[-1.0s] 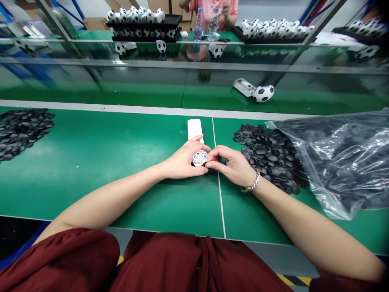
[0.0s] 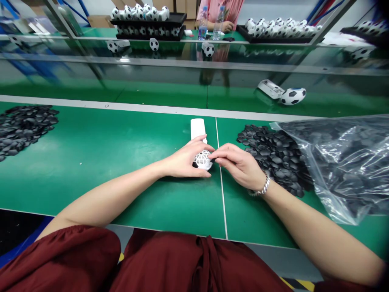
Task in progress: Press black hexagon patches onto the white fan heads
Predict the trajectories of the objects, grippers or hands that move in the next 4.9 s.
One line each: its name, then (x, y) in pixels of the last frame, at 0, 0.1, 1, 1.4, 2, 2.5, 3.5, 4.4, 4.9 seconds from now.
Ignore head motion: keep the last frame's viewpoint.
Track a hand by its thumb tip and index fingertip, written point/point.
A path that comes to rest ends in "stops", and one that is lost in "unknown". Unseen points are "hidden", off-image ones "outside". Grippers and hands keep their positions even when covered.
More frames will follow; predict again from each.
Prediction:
left hand: (211, 179)/(216, 154) (211, 179)/(216, 154) (211, 178)/(216, 154) (211, 179)/(217, 154) (211, 178)/(216, 154) (211, 178)/(215, 154) (211, 178)/(216, 155) (213, 173)/(215, 155) (211, 170)/(215, 156)
right hand: (217, 160)/(208, 159) (217, 160)/(209, 160) (219, 157)/(218, 158) (217, 160)/(224, 160) (217, 161)/(216, 153) (221, 152)/(218, 148) (216, 160)/(216, 160) (210, 166)/(213, 164) (208, 166)/(217, 162)

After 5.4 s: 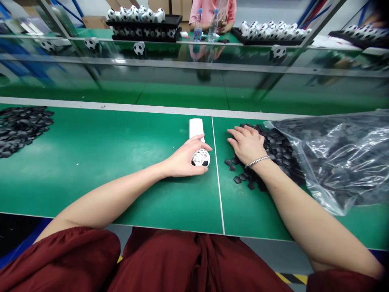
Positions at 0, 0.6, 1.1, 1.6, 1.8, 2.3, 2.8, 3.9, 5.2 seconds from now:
white soccer-ball handheld fan: (198, 144) (199, 143) (203, 140) (207, 140) (208, 143) (208, 144) (208, 145) (208, 145) (199, 133)
black hexagon patch: (205, 163) (205, 163) (194, 158) (188, 153) (187, 155) (187, 156) (188, 157) hidden hidden
black hexagon patch: hidden hidden hidden hidden hidden (211, 155) (201, 157) (199, 157) hidden
left hand: (205, 170)/(212, 152) (212, 173)/(205, 148) (200, 164)/(202, 142) (198, 159)/(201, 141) (195, 160)/(203, 143) (194, 161)/(204, 145) (195, 162)/(206, 146) (200, 159)/(204, 147) (181, 119)/(191, 129)
right hand: (229, 138)/(228, 132) (236, 142)/(235, 140) (236, 142)/(235, 141) (232, 143)/(232, 142) (226, 143)/(223, 140) (211, 158)/(211, 154) (207, 157)/(202, 159) (201, 154)/(207, 153) (214, 151)/(216, 129)

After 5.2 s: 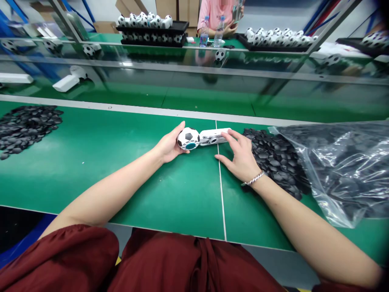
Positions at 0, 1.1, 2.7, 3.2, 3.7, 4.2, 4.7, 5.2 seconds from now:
white soccer-ball handheld fan: (204, 138) (205, 145) (225, 87) (231, 89) (254, 88) stops
white soccer-ball handheld fan: (70, 79) (70, 79) (70, 79) (70, 79) (70, 79) (148, 79) (178, 98) (192, 156)
left hand: (186, 123)/(195, 133) (188, 122)/(193, 135) (187, 125)/(195, 132) (188, 127)/(195, 129) (183, 116)/(182, 117) (149, 92)/(137, 88) (166, 112)/(160, 106) (175, 167)/(176, 150)
right hand: (217, 155)/(221, 134) (218, 156)/(224, 132) (229, 93)/(232, 97) (229, 112)/(236, 104) (238, 164)/(235, 163) (238, 156)/(232, 158) (235, 150)/(232, 154) (227, 154)/(226, 154)

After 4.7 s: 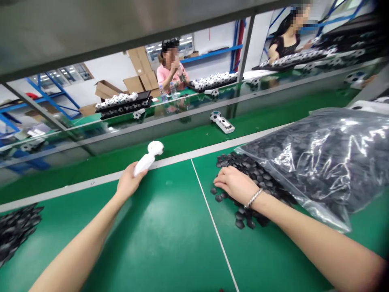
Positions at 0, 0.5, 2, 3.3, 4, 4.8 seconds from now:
white soccer-ball handheld fan: (148, 159) (170, 217) (168, 227) (165, 215) (164, 219) (166, 220)
black hexagon patch: hidden (207, 192) (191, 217) (182, 210) (185, 216) (183, 218)
black hexagon patch: hidden hidden hidden (209, 190) (195, 217) (195, 219)
left hand: (145, 169)/(140, 164) (163, 228)/(161, 207) (196, 218)/(189, 192) (188, 218)/(188, 188) (202, 224)/(193, 194) (200, 222)/(194, 197)
right hand: (215, 183)/(216, 187) (208, 192)/(208, 192) (194, 218)/(191, 195) (210, 190)/(206, 185) (196, 219)/(193, 213) (195, 220)/(196, 199)

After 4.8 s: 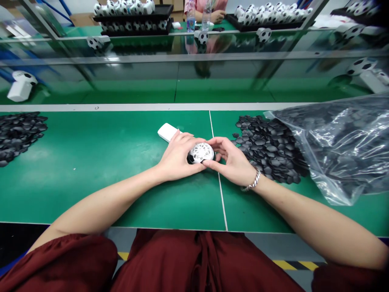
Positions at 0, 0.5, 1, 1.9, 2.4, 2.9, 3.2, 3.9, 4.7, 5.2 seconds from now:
white soccer-ball handheld fan: (188, 145) (191, 147) (192, 146) (199, 142) (199, 141) (198, 140) (199, 140) (198, 139) (200, 140) (206, 143)
black hexagon patch: (203, 161) (204, 165) (203, 165) (189, 159) (190, 159) (190, 159) (190, 159) (190, 158) (189, 158) hidden
black hexagon patch: hidden hidden hidden (213, 155) (210, 157) (206, 159) (204, 161) (202, 159) (202, 160) (193, 160)
left hand: (207, 165)/(206, 144) (209, 177)/(210, 146) (211, 174)/(209, 144) (196, 166)/(212, 147) (206, 168)/(212, 147) (204, 167)/(212, 148) (207, 167)/(212, 147) (203, 163)/(207, 140) (210, 168)/(204, 139) (202, 169)/(204, 141)
right hand: (204, 162)/(208, 145) (222, 145)/(225, 142) (227, 154)/(224, 152) (215, 156)/(213, 156) (210, 162)/(204, 162) (212, 160)/(204, 164) (209, 160)/(205, 160) (205, 159)/(207, 143) (233, 141)/(233, 140) (236, 142)/(236, 142)

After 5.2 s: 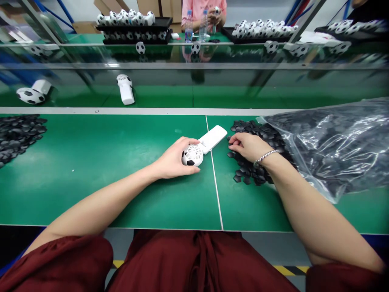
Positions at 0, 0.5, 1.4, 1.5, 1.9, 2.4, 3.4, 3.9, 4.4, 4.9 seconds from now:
black hexagon patch: hidden (213, 152) (199, 163) (199, 162) (198, 164) (198, 163) (200, 162) (198, 161) hidden hidden
left hand: (199, 171)/(201, 145) (192, 167)/(202, 147) (199, 167)/(203, 148) (198, 166)/(203, 149) (197, 166)/(203, 149) (198, 166)/(203, 149) (199, 169)/(202, 149) (203, 168)/(202, 148) (183, 129)/(188, 139) (180, 128)/(186, 137)
right hand: (231, 146)/(231, 146) (215, 152)/(212, 152) (202, 162)/(201, 162) (201, 162)/(202, 162) (200, 162)/(201, 162) (198, 161)/(203, 159) (208, 159)/(208, 141) (207, 159)/(208, 142) (210, 153)/(210, 135) (211, 153)/(210, 136)

